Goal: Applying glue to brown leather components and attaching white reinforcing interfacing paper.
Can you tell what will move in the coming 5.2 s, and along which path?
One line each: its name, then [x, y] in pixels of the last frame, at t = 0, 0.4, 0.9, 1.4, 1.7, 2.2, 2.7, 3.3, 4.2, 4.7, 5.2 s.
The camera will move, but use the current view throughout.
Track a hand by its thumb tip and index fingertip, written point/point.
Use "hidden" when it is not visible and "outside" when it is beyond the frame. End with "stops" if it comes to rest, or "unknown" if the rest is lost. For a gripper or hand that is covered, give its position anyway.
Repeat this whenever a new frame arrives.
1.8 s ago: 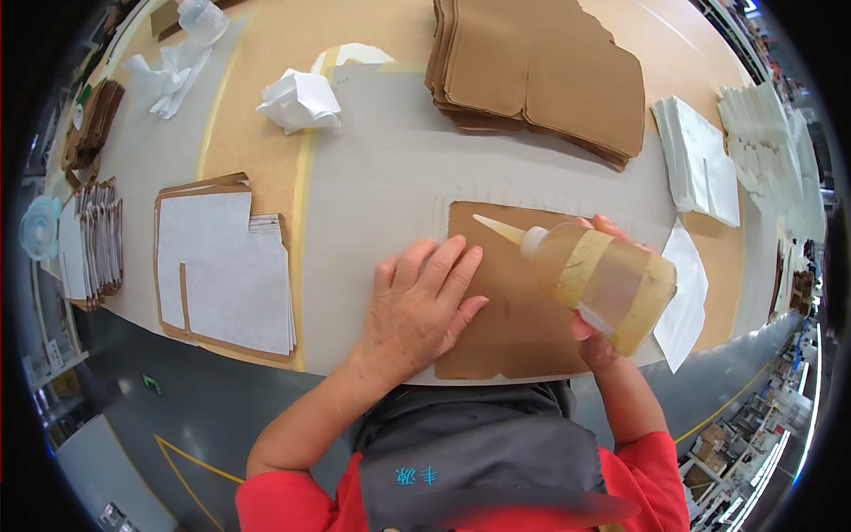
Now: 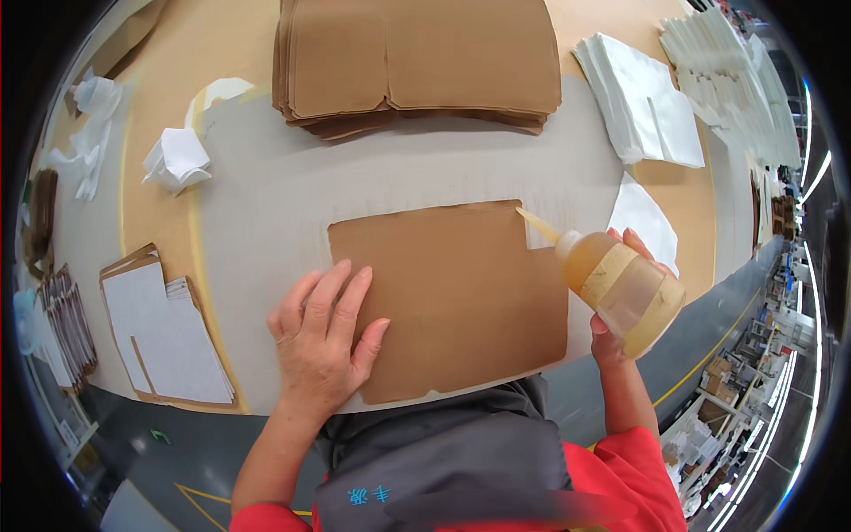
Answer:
glue squeeze bottle: [620, 287] [626, 314] [648, 317] [641, 362] [633, 387] [609, 394] [565, 406] [556, 363] [572, 363] [556, 424] [576, 301]
left hand: [376, 321]/[365, 275] [373, 318]/[362, 273] [366, 317]/[356, 271] [358, 308]/[350, 262] [353, 301]/[348, 258] [343, 297]/[351, 257] [353, 296]/[362, 256] [345, 317]/[373, 291] [343, 316]/[371, 290] [337, 312]/[368, 289] [313, 350]/[334, 318]
right hand: [568, 336]/[639, 255] [595, 355]/[647, 273] [626, 352]/[669, 284] [623, 395]/[659, 323] [613, 418]/[651, 348] [597, 425]/[623, 348] [545, 452]/[584, 368] [520, 430]/[591, 305] [562, 411]/[586, 294] [526, 466]/[580, 391] [606, 341]/[591, 250]

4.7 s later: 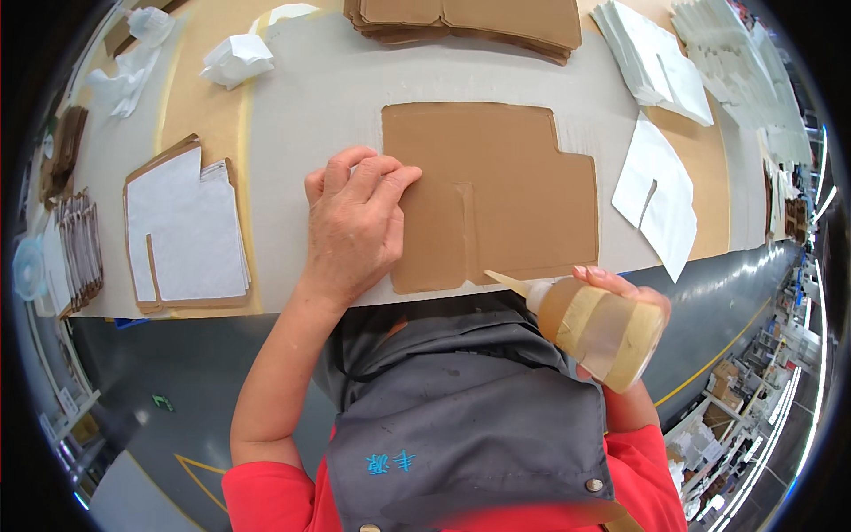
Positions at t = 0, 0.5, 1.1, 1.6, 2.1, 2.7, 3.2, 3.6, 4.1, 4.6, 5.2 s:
glue squeeze bottle: [597, 329] [608, 196] [597, 236] [571, 268] [564, 111] [543, 124] [539, 224] [589, 287] [715, 180] [723, 180] [723, 180]
white slotted interfacing sheet: [657, 192] [657, 192] [657, 192] [657, 192] [657, 192] [657, 192] [657, 192] [657, 192] [657, 192] [661, 198] [768, 232]
left hand: [377, 201]/[412, 175] [345, 241]/[376, 197] [346, 242]/[376, 196] [349, 237]/[378, 192] [344, 243]/[372, 199] [353, 247]/[375, 196] [348, 239]/[373, 191] [342, 241]/[367, 194] [545, 530]/outside [606, 201]/[629, 181] [755, 229]/[756, 209]
right hand: [565, 386]/[621, 285] [641, 221]/[617, 161] [613, 266]/[604, 192] [581, 308]/[562, 216] [607, 121]/[566, 92] [579, 131]/[558, 92] [561, 254]/[543, 172] [622, 329]/[608, 222] [710, 171]/[722, 171] [647, 146]/[651, 142] [709, 212]/[706, 167]

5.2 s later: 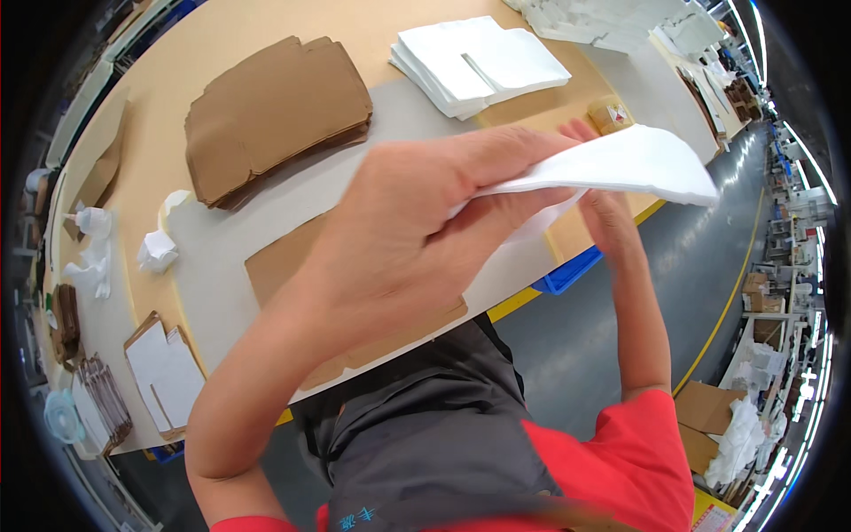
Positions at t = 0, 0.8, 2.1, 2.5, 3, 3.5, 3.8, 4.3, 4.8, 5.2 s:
white slotted interfacing sheet: [605, 168] [350, 334] [350, 287] stops
left hand: [547, 193]/[559, 159] [315, 371]/[297, 330] [310, 318]/[295, 278] [314, 315]/[297, 277] [316, 314]/[301, 279] [312, 321]/[296, 284] [309, 342]/[295, 307] [315, 354]/[298, 313] [330, 362]/[306, 315] [331, 367]/[334, 327]
right hand: [577, 179]/[572, 126] [440, 301]/[439, 293] [429, 255]/[432, 249] [430, 254]/[431, 246] [434, 252]/[434, 246] [432, 251]/[432, 246] [431, 250]/[432, 245] [430, 250]/[433, 243] [430, 257]/[433, 246] [426, 257]/[430, 244]

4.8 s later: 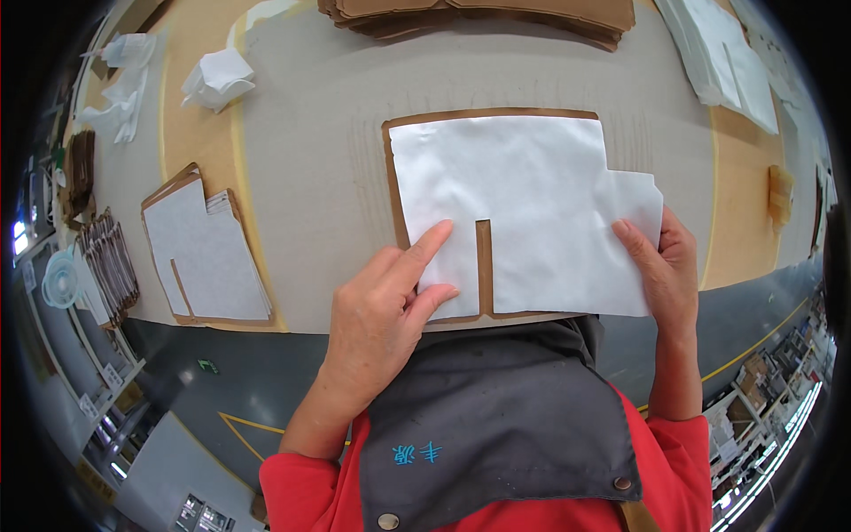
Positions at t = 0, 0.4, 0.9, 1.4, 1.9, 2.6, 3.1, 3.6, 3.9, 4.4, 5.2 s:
white slotted interfacing sheet: [523, 217] [522, 214] [527, 212] [502, 193] [513, 204] stops
left hand: [453, 291]/[447, 224] [459, 304]/[492, 262] [466, 308]/[504, 294] [564, 238]/[604, 202] [578, 291]/[617, 272] [479, 221]/[493, 156] [480, 223]/[469, 137] [435, 330]/[443, 274] [442, 326]/[443, 257] [457, 310]/[468, 244] [469, 189]/[459, 117]
right hand: [619, 224]/[616, 206] [617, 222]/[615, 203] [619, 228]/[624, 206] [621, 245]/[640, 221] [651, 249]/[667, 228] [533, 265]/[547, 150] [533, 237]/[551, 123] [458, 343]/[440, 231] [496, 321]/[498, 176] [511, 341]/[527, 214] [489, 227]/[504, 121]

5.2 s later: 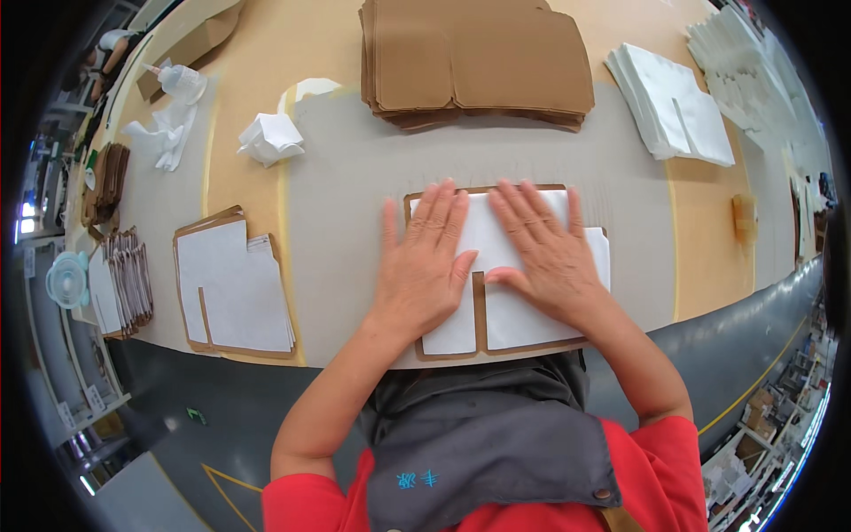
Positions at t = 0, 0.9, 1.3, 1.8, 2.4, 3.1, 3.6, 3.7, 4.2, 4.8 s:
white slotted interfacing sheet: [496, 263] [499, 268] [498, 265] [499, 263] [505, 258] [708, 373] [676, 245] stops
left hand: [466, 252]/[459, 194] [385, 237]/[364, 189] [394, 240]/[375, 195] [453, 253]/[442, 236] [458, 227]/[491, 213] [416, 250]/[464, 233] [434, 341]/[464, 330] [434, 347]/[462, 338] [449, 370]/[459, 355] [450, 374]/[470, 350]
right hand: [483, 283]/[493, 196] [459, 212]/[455, 203] [467, 213]/[460, 207] [484, 222]/[477, 196] [533, 256]/[535, 258] [788, 342]/[795, 328] [710, 184]/[715, 167] [676, 228]/[686, 205] [497, 348]/[490, 339] [500, 336]/[492, 332]

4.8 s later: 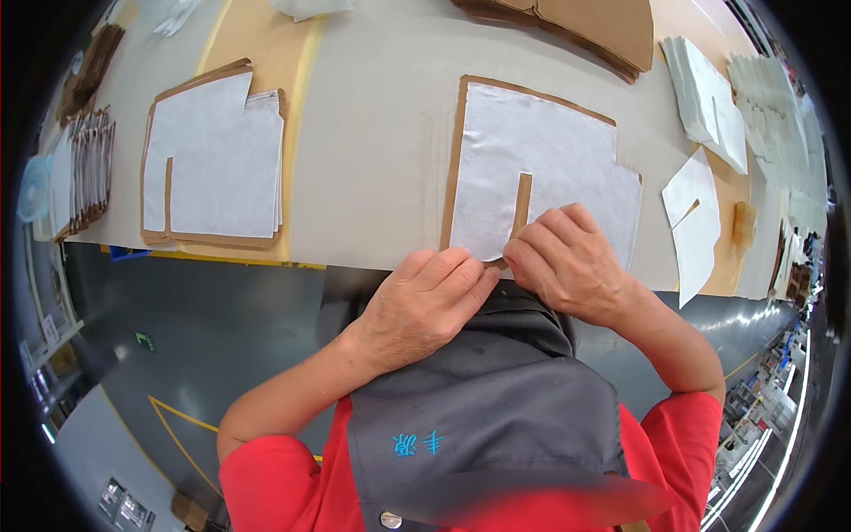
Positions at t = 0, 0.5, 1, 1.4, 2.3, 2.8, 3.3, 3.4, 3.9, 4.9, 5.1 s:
left hand: [460, 295]/[490, 268] [461, 301]/[491, 278] [431, 277]/[480, 259] [423, 285]/[480, 268] [445, 271]/[464, 257] [442, 273]/[479, 257] [421, 270]/[478, 263] [418, 269]/[472, 261] [404, 261]/[463, 253] [424, 269]/[463, 262] [430, 269]/[466, 261]
right hand: [523, 259]/[519, 251] [530, 256]/[532, 246] [529, 271]/[511, 252] [513, 264]/[507, 257] [515, 262]/[514, 260] [533, 290]/[522, 251] [539, 307]/[532, 265] [536, 310]/[531, 267] [509, 318]/[508, 266] [518, 311]/[525, 261] [514, 316]/[522, 263]

